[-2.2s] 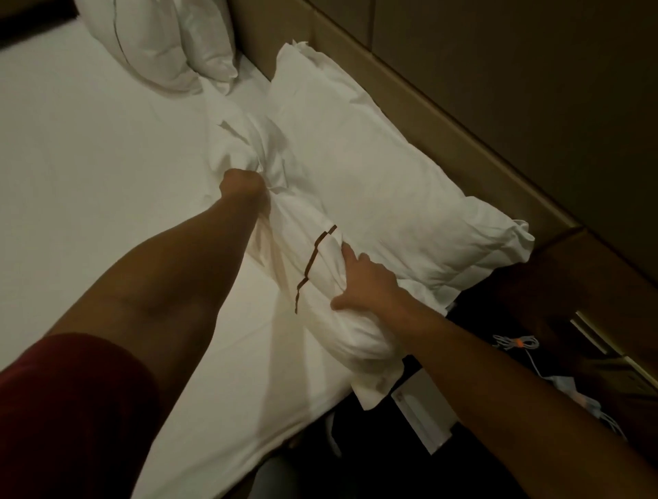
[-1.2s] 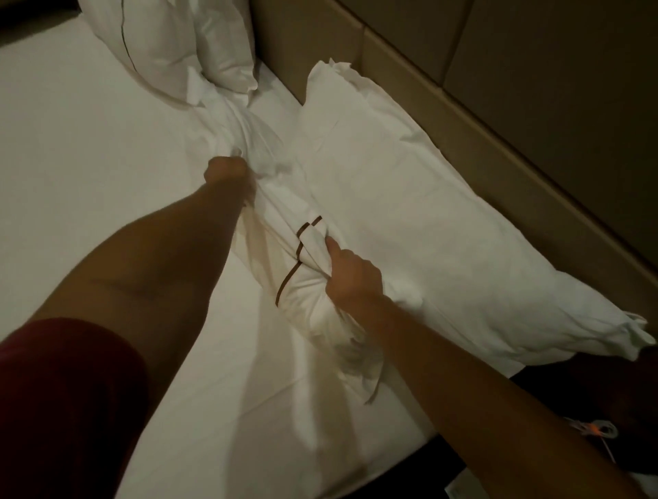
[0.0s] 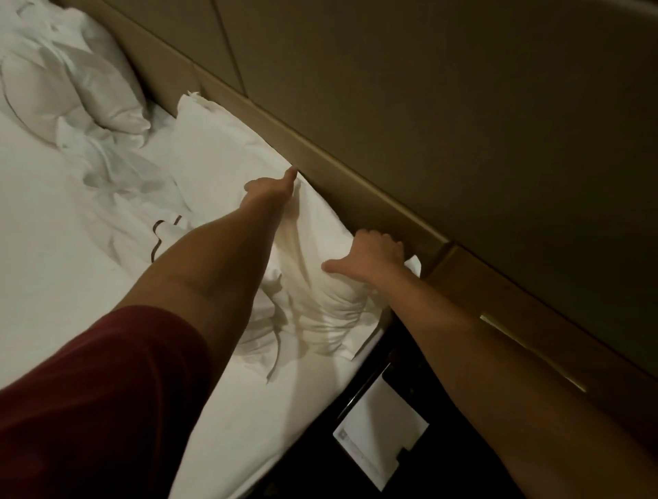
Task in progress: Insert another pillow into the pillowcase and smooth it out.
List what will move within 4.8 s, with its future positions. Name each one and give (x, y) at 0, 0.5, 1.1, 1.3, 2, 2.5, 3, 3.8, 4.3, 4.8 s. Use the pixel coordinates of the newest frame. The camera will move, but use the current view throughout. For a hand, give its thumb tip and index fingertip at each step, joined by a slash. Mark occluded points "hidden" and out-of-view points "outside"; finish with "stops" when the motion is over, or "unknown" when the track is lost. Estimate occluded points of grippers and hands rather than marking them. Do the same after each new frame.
plain white pillow: (288, 226) (264, 218) (262, 219) (261, 224) (262, 219) (220, 168) (221, 164) (236, 168) (210, 168) (134, 194)
left hand: (293, 165)/(263, 190) (256, 180)/(242, 185) (259, 186)/(235, 181) (251, 183)/(241, 178) (237, 178)/(227, 171) (193, 109)/(181, 111) (209, 119)/(174, 117) (237, 127)/(204, 129) (222, 138)/(179, 116) outside
right hand: (321, 265)/(360, 239) (309, 245)/(314, 213) (315, 249)/(314, 221) (311, 259)/(335, 216) (290, 278)/(344, 259) (239, 217)/(286, 211) (259, 208)/(298, 217) (281, 214)/(337, 207) (268, 209)/(336, 190) outside/(46, 167)

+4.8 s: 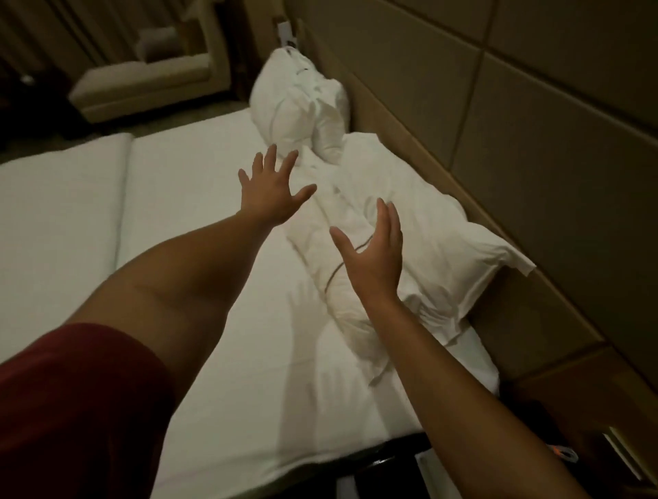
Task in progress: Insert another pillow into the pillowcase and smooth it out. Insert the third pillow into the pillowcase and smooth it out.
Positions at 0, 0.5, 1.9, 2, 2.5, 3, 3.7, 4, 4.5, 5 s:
left hand: (315, 186)/(294, 153) outside unknown
right hand: (334, 226)/(381, 198) outside outside outside outside outside outside outside outside outside

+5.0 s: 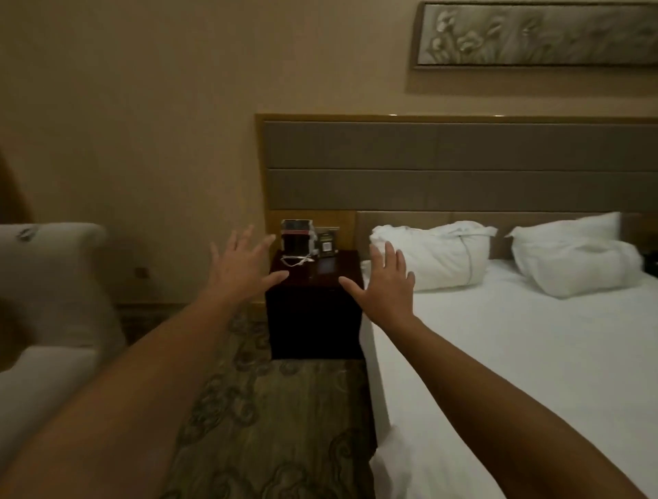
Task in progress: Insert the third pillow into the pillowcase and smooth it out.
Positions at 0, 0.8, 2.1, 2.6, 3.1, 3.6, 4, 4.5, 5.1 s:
white pillow with brown stripe: (432, 259) (432, 259) (435, 254) (433, 263) (438, 263) (438, 265) (442, 264) (447, 263) (457, 263)
left hand: (287, 270)/(272, 232) (384, 187)/(386, 172) (437, 239)/(439, 230) (430, 246)/(431, 245) (439, 252)/(438, 247) (438, 252)/(438, 251) (448, 250)/(449, 244) (453, 248)/(453, 250) (465, 248)/(467, 251)
right hand: (341, 275)/(372, 244) (393, 208)/(418, 201) (404, 249)/(426, 252) (393, 260)/(413, 271) (404, 262)/(421, 265) (402, 266)/(420, 273) (406, 266)/(423, 270) (411, 266)/(426, 268) (424, 266)/(440, 269)

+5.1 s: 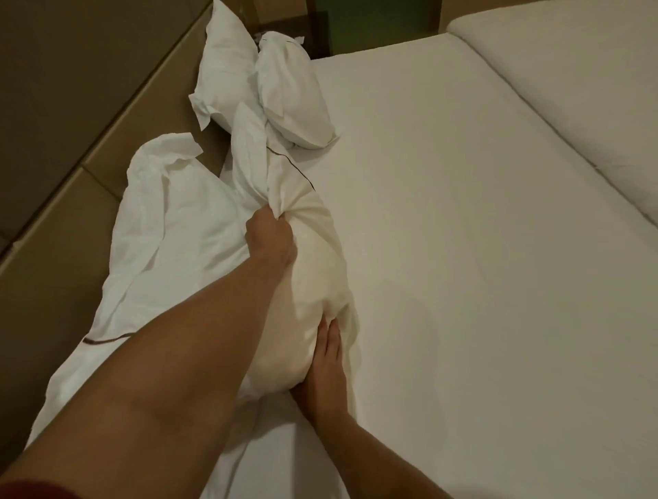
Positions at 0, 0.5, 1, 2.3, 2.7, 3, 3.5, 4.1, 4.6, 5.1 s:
white pillow with brown stripe: (293, 257) (302, 228) (289, 247) (266, 277) stops
white pillow with brown stripe: (170, 268) (170, 268) (170, 268) (170, 268) (189, 270) (202, 265) (192, 265) (168, 281) (167, 293) (171, 287)
left hand: (275, 214)/(274, 214) (285, 184)/(280, 189) (269, 219)/(252, 203) (182, 290)/(123, 267) (165, 288)/(132, 284) (164, 275)/(121, 267) (167, 263)/(126, 262) (98, 294)/(109, 311) (135, 384)/(79, 384) (113, 400)/(100, 402)
right hand: (278, 360)/(327, 313) (288, 322)/(327, 278) (277, 360)/(311, 306) (141, 457)/(200, 397) (48, 450)/(81, 367) unknown

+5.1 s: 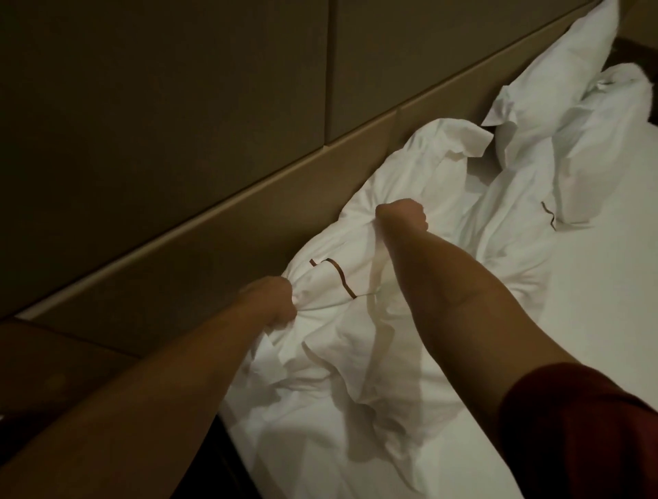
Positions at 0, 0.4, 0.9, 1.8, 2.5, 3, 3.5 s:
white pillow with brown stripe: (488, 257) (488, 257) (488, 257) (488, 257) (504, 283) (511, 261) (507, 264)
white pillow with brown stripe: (360, 247) (361, 247) (373, 236) (392, 217) (396, 208) stops
left hand: (289, 311)/(278, 299) (321, 298)/(276, 266) (314, 258)/(305, 234) (329, 234)/(323, 233) (452, 313)/(411, 272) (406, 287)/(391, 260) (392, 281)/(379, 257)
right hand: (380, 213)/(397, 218) (385, 200)/(427, 209) (419, 163)/(428, 158) (431, 145)/(452, 144) (501, 213)/(526, 219) (526, 180)/(518, 195) (536, 170)/(527, 189)

